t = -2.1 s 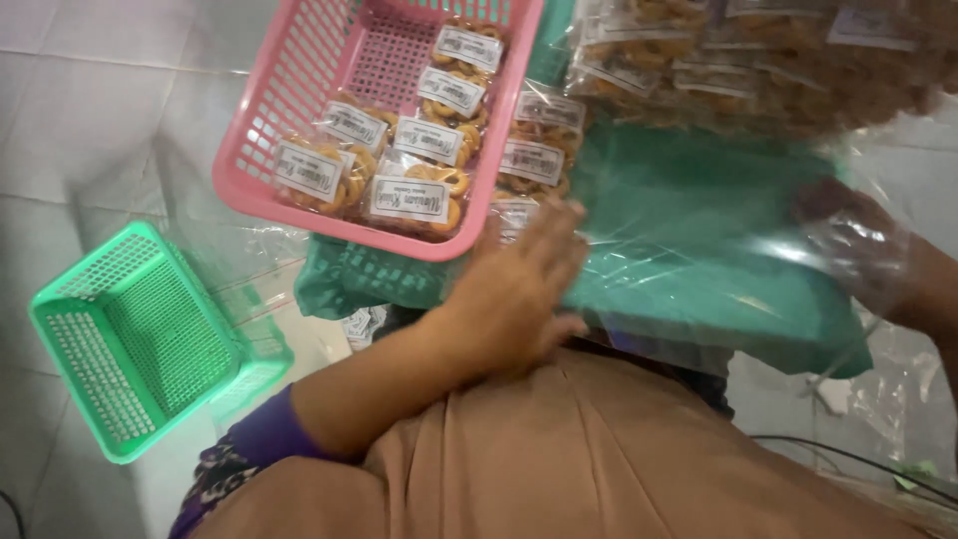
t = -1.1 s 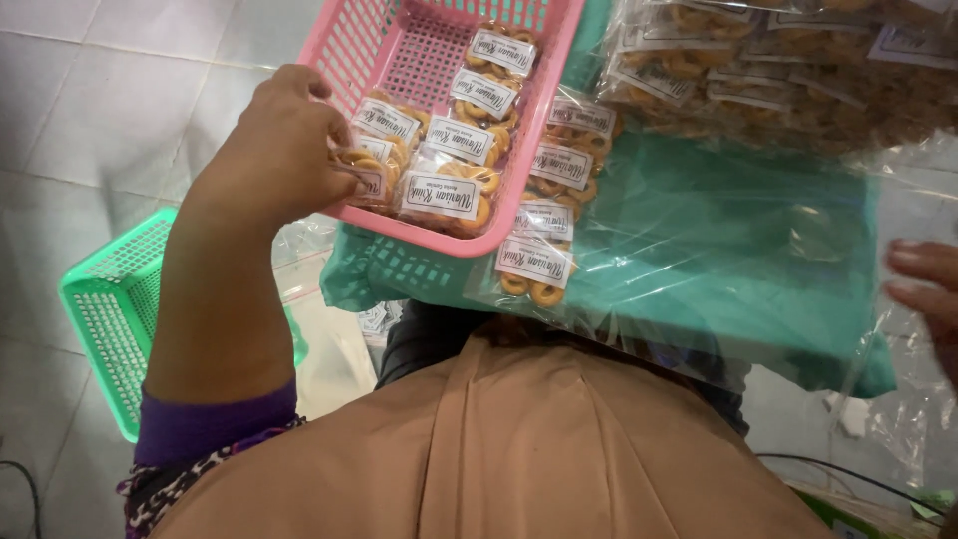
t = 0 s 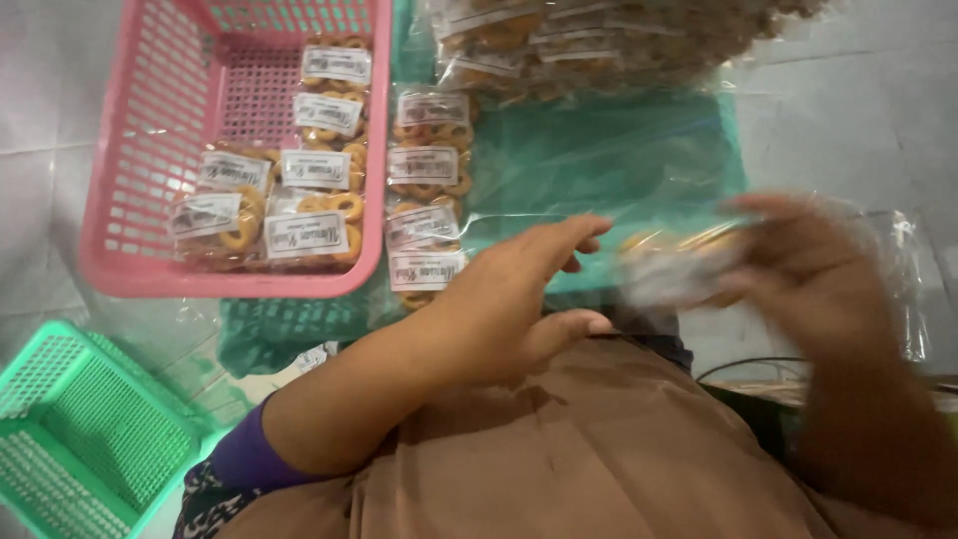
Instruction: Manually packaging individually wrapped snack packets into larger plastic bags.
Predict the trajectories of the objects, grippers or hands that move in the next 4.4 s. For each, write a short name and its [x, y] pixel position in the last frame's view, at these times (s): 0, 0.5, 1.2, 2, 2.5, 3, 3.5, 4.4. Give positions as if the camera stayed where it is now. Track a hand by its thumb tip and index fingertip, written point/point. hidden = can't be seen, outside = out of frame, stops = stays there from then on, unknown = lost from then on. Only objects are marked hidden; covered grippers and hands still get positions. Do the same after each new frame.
labelled packet of ring snacks: [681, 266] [785, 176] [810, 154] [674, 173] [632, 164] [599, 163] [584, 163] [526, 136]
large clear plastic bag: [569, 195] [572, 207] [575, 206] [577, 203] [569, 200] [544, 206] [547, 208] [537, 206]
left hand: [590, 331]/[601, 230] [644, 339]/[646, 309] [667, 321]/[672, 312] [658, 340]/[657, 331] [658, 355]/[664, 338] [662, 354]/[664, 346] [656, 351]/[660, 343] [666, 354]/[663, 347]
right hand: [739, 281]/[745, 207] [823, 193]/[834, 149] [858, 175]/[882, 137] [745, 209]/[738, 189] [704, 240]/[664, 192] [660, 228]/[607, 189] [645, 213]/[625, 197] [580, 216]/[570, 179]

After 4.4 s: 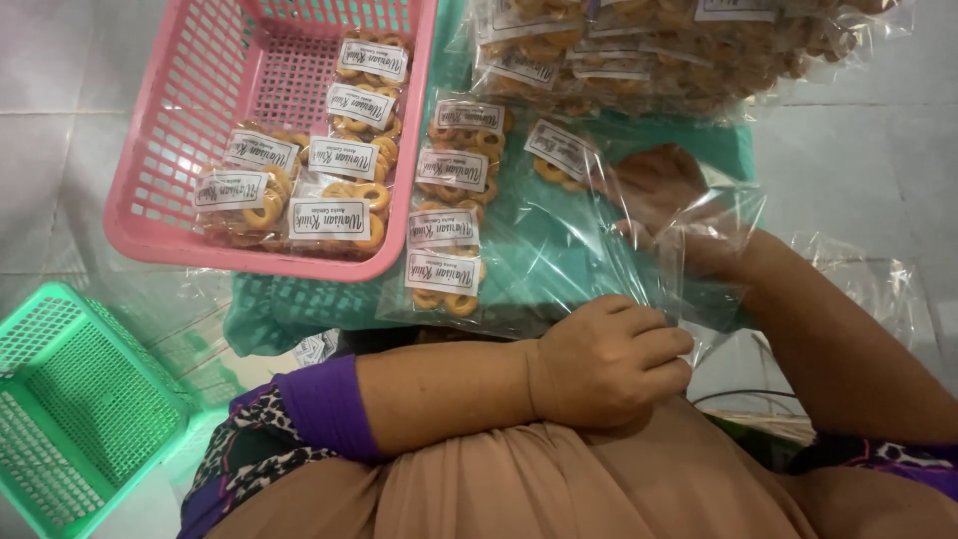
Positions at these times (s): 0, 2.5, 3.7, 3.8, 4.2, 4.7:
labelled packet of ring snacks: [239, 196] [248, 169] [636, 235] [635, 234] [614, 264] [605, 308]
large clear plastic bag: [569, 222] [592, 219] stops
left hand: [685, 377]/[680, 371] [226, 177]/[203, 165] [593, 288]/[590, 237] [591, 286]/[591, 233] [577, 295]/[586, 254] [571, 329]/[587, 286]
right hand: [606, 235]/[598, 198] [895, 406]/[923, 307] [661, 268]/[695, 211] [659, 266]/[692, 217] [656, 288]/[657, 195] [642, 347]/[626, 255]

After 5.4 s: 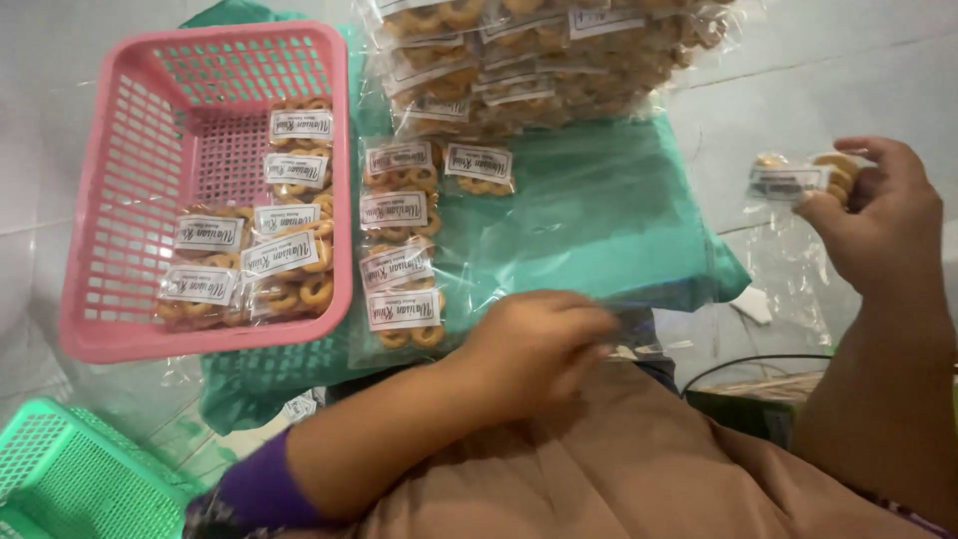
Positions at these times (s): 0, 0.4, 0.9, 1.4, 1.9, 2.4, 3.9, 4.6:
labelled packet of ring snacks: [801, 180] [788, 181] [807, 184] [618, 196] [645, 187] [777, 136] [774, 166] [710, 159]
large clear plastic bag: [531, 237] [540, 233] [555, 242] [524, 243] [512, 242] [495, 247] [519, 224] [515, 225]
left hand: [592, 351]/[609, 332] [705, 279]/[695, 279] [701, 248]/[712, 241] [725, 239]/[735, 224] [442, 266]/[441, 251] [438, 289]/[435, 267] [593, 261]/[600, 249] [607, 269]/[612, 259]
right hand: [813, 206]/[846, 147] [808, 206]/[836, 149] [833, 206]/[858, 161] [702, 210]/[698, 203] [682, 205]/[666, 171] [822, 145]/[814, 109] [815, 169]/[818, 134] [751, 162]/[746, 138]

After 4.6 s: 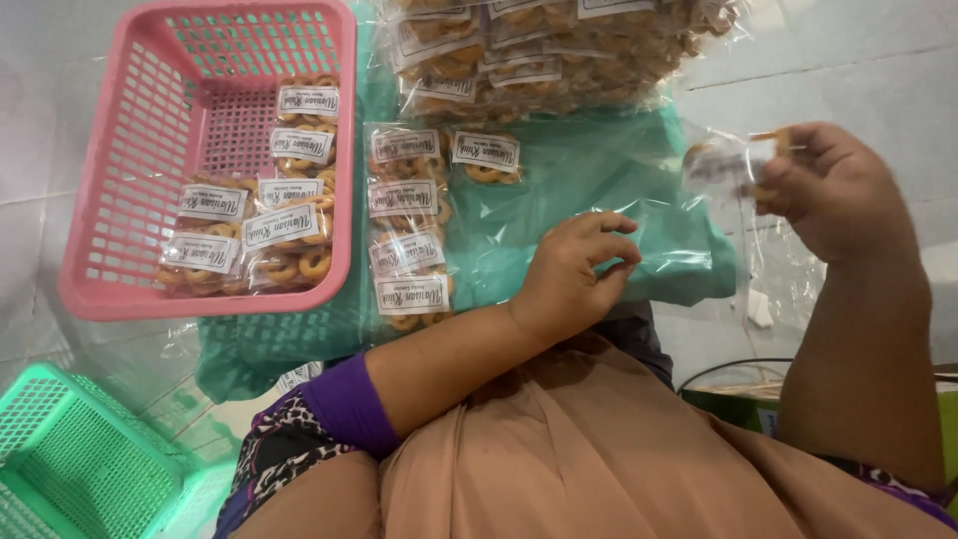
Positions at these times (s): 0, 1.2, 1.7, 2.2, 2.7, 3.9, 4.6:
labelled packet of ring snacks: [733, 165] [611, 225] [594, 227] [593, 227] [592, 214] [556, 222] [504, 217]
large clear plastic bag: [539, 214] [532, 229] [531, 227] [529, 228] [524, 231] [532, 255] [541, 252]
left hand: [625, 267]/[631, 257] [469, 298]/[465, 269] [565, 336]/[574, 309] [567, 336]/[576, 308] [576, 336]/[584, 298] [506, 261]/[495, 209] [544, 321]/[549, 281]
right hand: [776, 169]/[771, 146] [689, 223]/[666, 220] [664, 249]/[633, 225] [661, 235]/[638, 230] [705, 216]/[667, 204] [626, 266]/[588, 241] [610, 273]/[568, 241]

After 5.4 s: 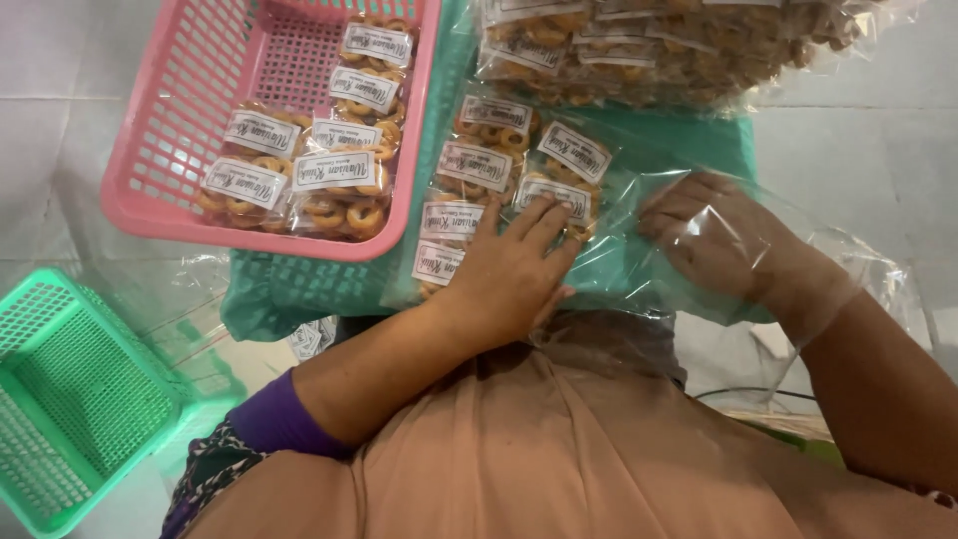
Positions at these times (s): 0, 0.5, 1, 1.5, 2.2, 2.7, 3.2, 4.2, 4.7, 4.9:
labelled packet of ring snacks: [575, 153] [577, 150] [572, 140] [574, 142] [525, 128] stops
labelled packet of ring snacks: [557, 204] [562, 203] [561, 200] [561, 194] [541, 184] [525, 176] stops
labelled packet of ring snacks: [338, 175] [338, 175] [338, 175] [338, 175] [338, 175] [342, 154] [346, 137] [665, 214] [648, 228] [646, 227]
large clear plastic bag: [611, 243] [610, 242] [610, 237] [626, 225] [605, 222] [592, 192] stops
left hand: [564, 289]/[576, 234] [567, 288]/[575, 244] [566, 289]/[573, 248] [587, 253]/[611, 203] [564, 213]/[566, 162] [365, 167]/[376, 148] [314, 168]/[315, 82] [605, 218]/[591, 164] [605, 235]/[617, 221] [591, 223]/[618, 222]
right hand: [669, 239]/[646, 224] [627, 225]/[623, 195] [617, 231]/[628, 195] [675, 276]/[640, 216] [693, 235]/[677, 184] [787, 222]/[768, 201] [830, 210]/[819, 180] [686, 258]/[690, 209] [665, 265]/[658, 210] [672, 256]/[663, 197]

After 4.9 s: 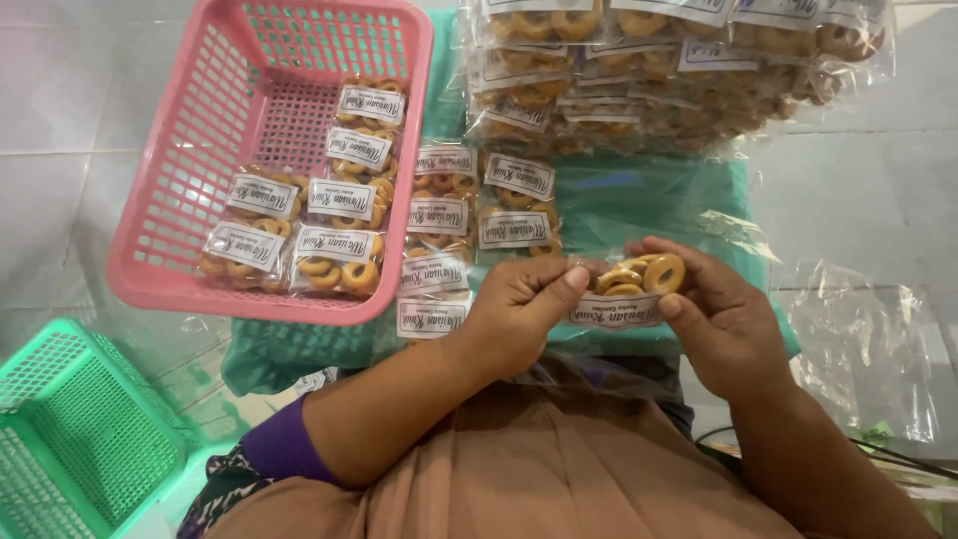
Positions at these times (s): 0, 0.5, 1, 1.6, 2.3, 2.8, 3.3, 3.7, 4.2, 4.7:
labelled packet of ring snacks: [629, 287] [632, 290] [626, 290] [644, 289] [620, 283] [613, 284] [613, 292] [602, 296] [591, 292] [598, 299]
left hand: [577, 280]/[605, 275] [627, 316]/[628, 279] [633, 328]/[625, 283] [634, 334]/[620, 246] [627, 306]/[615, 284] [621, 311]/[609, 282] [616, 311]/[613, 292] [584, 328]/[596, 280] [581, 307]/[584, 285] [584, 322]/[594, 276]
right hand: [663, 306]/[651, 245] [660, 319]/[660, 266] [637, 314]/[643, 269] [663, 300]/[670, 265] [626, 321]/[637, 282] [625, 316]/[630, 288] [667, 288]/[682, 263] [698, 282]/[707, 274] [702, 294]/[708, 271] [690, 306]/[708, 275]

